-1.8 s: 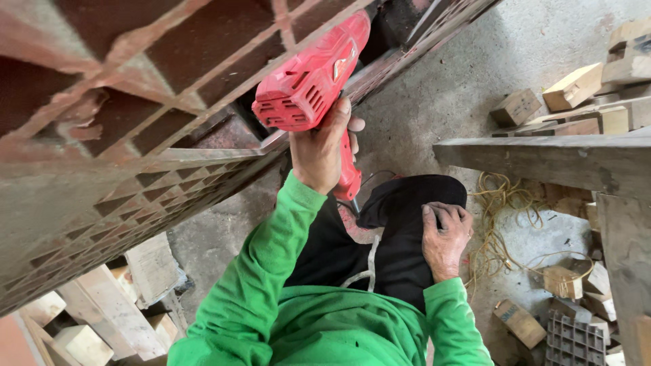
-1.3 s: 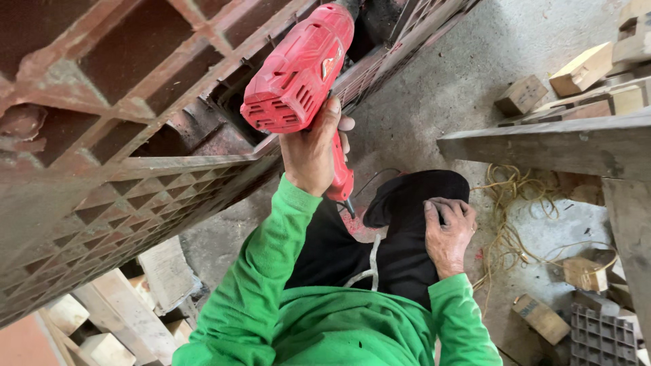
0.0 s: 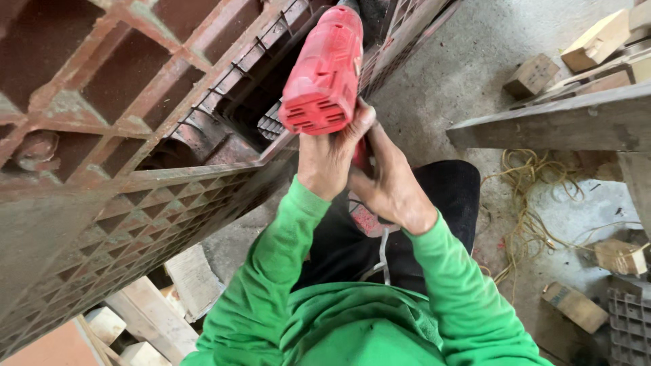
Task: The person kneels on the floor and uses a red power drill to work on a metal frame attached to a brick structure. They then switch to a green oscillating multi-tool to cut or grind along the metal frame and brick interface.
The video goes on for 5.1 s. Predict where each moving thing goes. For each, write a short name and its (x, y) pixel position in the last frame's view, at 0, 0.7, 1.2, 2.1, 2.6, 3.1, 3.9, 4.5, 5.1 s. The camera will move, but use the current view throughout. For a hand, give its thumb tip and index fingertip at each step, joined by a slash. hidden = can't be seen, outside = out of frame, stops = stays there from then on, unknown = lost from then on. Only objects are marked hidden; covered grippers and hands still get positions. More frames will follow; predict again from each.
red heat gun: (325, 76) (414, 82) (409, 77) (385, 80) (345, 113) (337, 105) (356, 96) (390, 81) (412, 47)
left hand: (370, 118)/(356, 86) (332, 108)/(321, 109) (339, 118)/(335, 113) (342, 97)/(336, 93) (339, 99)/(331, 103) (340, 102)/(330, 104) (339, 107)/(325, 107) (339, 110)/(323, 105) (333, 109)/(321, 103)
right hand: (350, 171)/(359, 108) (388, 148)/(396, 121) (378, 138)/(388, 114) (390, 132)/(388, 119) (375, 165)/(368, 123) (367, 160)/(364, 113) (376, 155)/(383, 108) (382, 143)/(392, 113) (388, 109)/(394, 82)

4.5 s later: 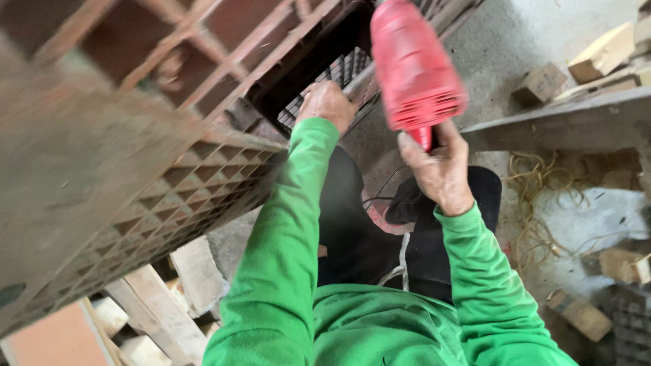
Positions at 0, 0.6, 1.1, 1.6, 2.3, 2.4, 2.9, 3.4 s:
red heat gun: (415, 73) (460, 31) (457, 19) (455, 19) (454, 15) (453, 14) (451, 40) (390, 105)
left hand: (355, 103)/(339, 98) (350, 102)/(338, 97) (350, 100)/(336, 93) (350, 101)/(336, 93) (353, 98)/(343, 92) (354, 97)/(344, 91) (352, 96)/(343, 90) (341, 103)/(329, 100)
right hand: (402, 135)/(414, 106) (417, 97)/(422, 72) (412, 90)/(416, 63) (412, 85)/(415, 67) (407, 79)/(409, 63) (407, 80)/(409, 61) (412, 114)/(419, 93) (425, 147)/(405, 142)

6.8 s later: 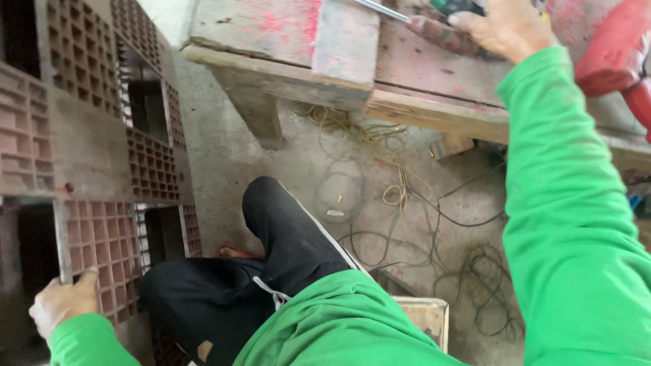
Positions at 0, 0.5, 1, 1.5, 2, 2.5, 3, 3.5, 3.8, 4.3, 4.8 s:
green-handled flat-blade tool: hidden (312, 173) (78, 271) (62, 242) (43, 238) (31, 241) (31, 243) (32, 248) (38, 253) (31, 256) (20, 257)
left hand: (93, 269)/(67, 288) (92, 272)/(74, 281) (112, 249)/(109, 255) (115, 254)/(114, 257) (113, 254)/(113, 254) (118, 252)/(120, 257) stops

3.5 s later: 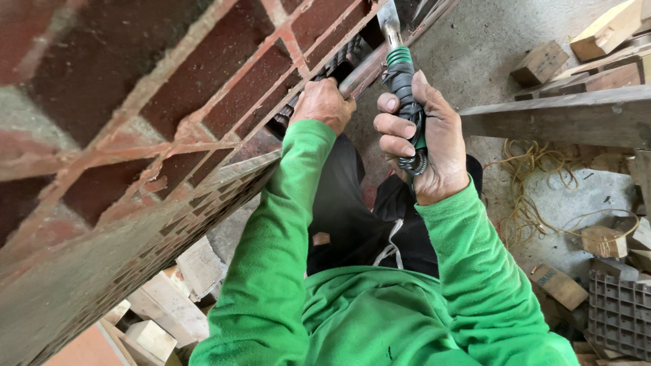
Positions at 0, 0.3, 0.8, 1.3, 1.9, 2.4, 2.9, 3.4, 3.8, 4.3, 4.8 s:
green-handled flat-blade tool: (399, 61) (400, 74) (397, 71) (404, 69) (409, 62) (415, 67) (421, 60) (414, 86) (402, 78) (398, 69) (401, 83)
left hand: (351, 98)/(335, 95) (352, 97)/(336, 94) (351, 97)/(336, 95) (352, 99)/(337, 94) (353, 94)/(336, 89) (354, 94)/(340, 90) (340, 108)/(344, 97) (354, 94)/(351, 84) (397, 93)/(413, 112) (403, 75)/(410, 99) (406, 89)/(417, 105)
right hand: (426, 77)/(402, 86) (423, 95)/(399, 99) (425, 90)/(400, 113) (433, 84)/(405, 110) (420, 91)/(410, 91) (420, 95)/(413, 88) (444, 80)/(430, 79) (441, 110)/(417, 117) (435, 99)/(407, 106) (424, 88)/(403, 88) (437, 104)/(409, 110)

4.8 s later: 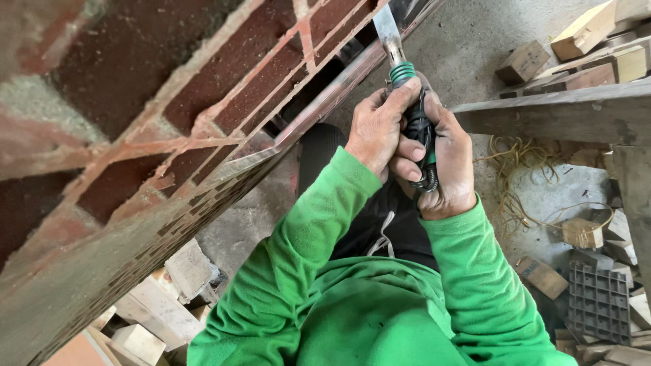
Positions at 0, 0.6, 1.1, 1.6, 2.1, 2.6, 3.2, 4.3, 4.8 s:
green-handled flat-blade tool: (403, 74) (403, 67) (405, 66) (406, 65) (412, 73) (411, 66) (404, 67) (396, 98) (381, 89)
left hand: (408, 80)/(417, 98) (405, 73)/(415, 93) (408, 70)/(415, 91) (409, 72)/(416, 91) (414, 79)/(424, 99) (413, 70)/(424, 89) (411, 70)/(418, 92) (332, 79)/(330, 81) (329, 66)/(326, 77)
right hand: (438, 97)/(409, 102) (434, 91)/(413, 95) (435, 89)/(411, 92) (436, 88)/(412, 95) (435, 97)/(412, 75) (437, 87)/(414, 89) (438, 87)/(415, 97) (406, 129)/(412, 85) (382, 121)/(396, 81)

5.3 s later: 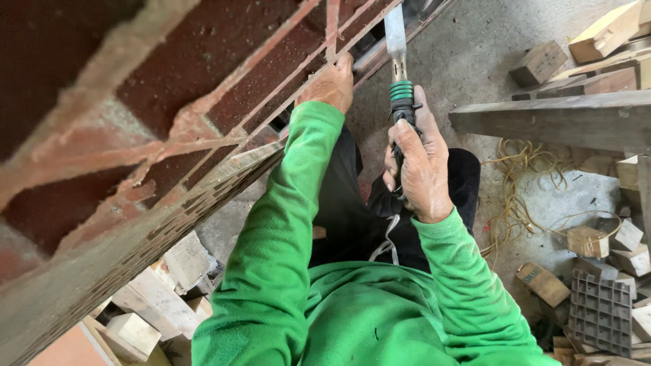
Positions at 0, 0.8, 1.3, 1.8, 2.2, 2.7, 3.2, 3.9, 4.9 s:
green-handled flat-blade tool: (402, 91) (422, 97) (422, 76) (430, 64) (425, 74) (413, 67) (422, 64) (424, 72) (425, 88)
left hand: (344, 68)/(344, 71) (346, 52)/(338, 61) (347, 52)/(338, 66) (354, 55)/(342, 68) (347, 51)/(337, 62) (342, 49)/(333, 66) (346, 53)/(332, 65) (346, 57)/(338, 62) (353, 59)/(346, 41)
right hand: (400, 125)/(417, 88) (429, 128)/(434, 91) (438, 106)/(424, 80) (444, 91)/(432, 64) (427, 105)/(412, 104) (423, 100)/(409, 104) (439, 93)/(418, 87) (422, 110)/(420, 106) (414, 129)/(442, 78)

